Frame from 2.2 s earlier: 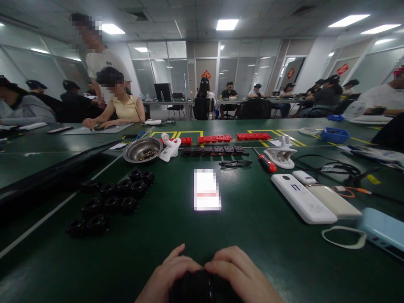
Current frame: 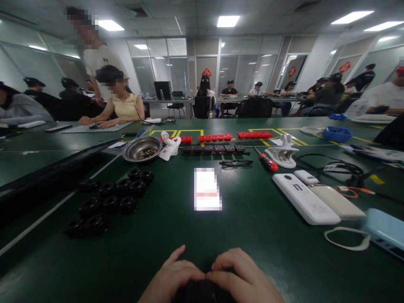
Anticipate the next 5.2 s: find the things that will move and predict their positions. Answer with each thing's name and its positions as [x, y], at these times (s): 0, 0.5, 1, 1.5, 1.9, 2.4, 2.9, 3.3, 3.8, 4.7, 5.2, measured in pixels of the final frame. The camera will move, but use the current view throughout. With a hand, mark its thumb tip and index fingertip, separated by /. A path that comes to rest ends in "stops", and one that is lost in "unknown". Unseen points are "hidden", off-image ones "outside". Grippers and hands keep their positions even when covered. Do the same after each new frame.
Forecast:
left hand: outside/[206, 291] outside/[204, 288] outside/[207, 289] outside/[209, 287] outside/[208, 286] outside/[208, 288] outside/[210, 280] outside/[207, 287] outside/[209, 290] outside/[205, 289] outside/[208, 286]
right hand: [214, 287]/[204, 280] outside/[204, 276] outside/[207, 282] [214, 295]/[204, 284] outside/[206, 272] outside/[203, 281] [217, 289]/[206, 279] outside/[202, 276] outside/[204, 279] outside/[203, 278] outside/[203, 278]

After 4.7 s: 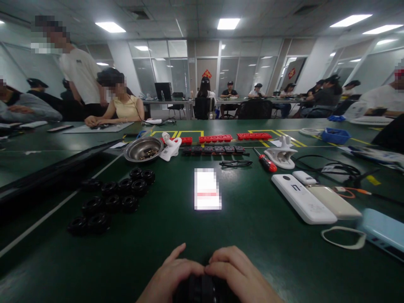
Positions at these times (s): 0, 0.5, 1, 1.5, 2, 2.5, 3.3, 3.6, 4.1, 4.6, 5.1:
left hand: outside/[205, 285] outside/[208, 282] outside/[208, 290] outside/[210, 282] outside/[207, 284] outside/[209, 277] outside/[207, 275] outside/[208, 284] outside/[209, 278] outside/[209, 272] outside/[209, 271]
right hand: outside/[203, 274] outside/[203, 274] outside/[205, 285] outside/[203, 281] outside/[202, 274] outside/[206, 275] outside/[206, 275] outside/[207, 285] outside/[207, 278] outside/[205, 272] outside/[205, 270]

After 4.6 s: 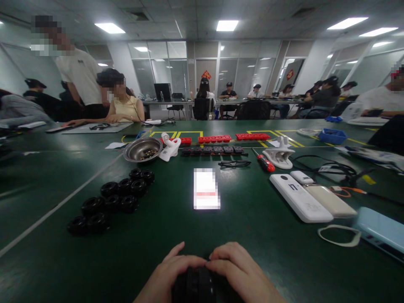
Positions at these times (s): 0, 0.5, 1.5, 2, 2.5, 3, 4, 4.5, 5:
left hand: outside/[208, 270] outside/[208, 269] outside/[208, 280] outside/[208, 280] outside/[210, 270] outside/[208, 271] [201, 301]/[206, 272] outside/[205, 262] outside/[208, 267]
right hand: outside/[204, 269] outside/[204, 267] outside/[206, 279] [217, 298]/[205, 279] [218, 286]/[207, 274] outside/[214, 287] [217, 295]/[206, 263] [218, 301]/[215, 281] outside/[217, 284]

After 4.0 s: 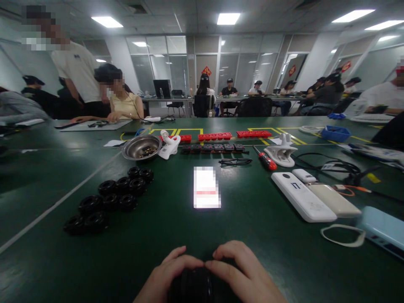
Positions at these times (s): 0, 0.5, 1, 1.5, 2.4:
black plastic wheel assembly: [197, 284] [199, 283] [201, 285] [201, 287] [287, 257]
left hand: outside/[205, 273] outside/[205, 263] outside/[208, 268] outside/[207, 258] outside/[210, 262]
right hand: [217, 300]/[206, 265] outside/[216, 284] outside/[217, 287] outside/[209, 279] [278, 235]/[271, 229]

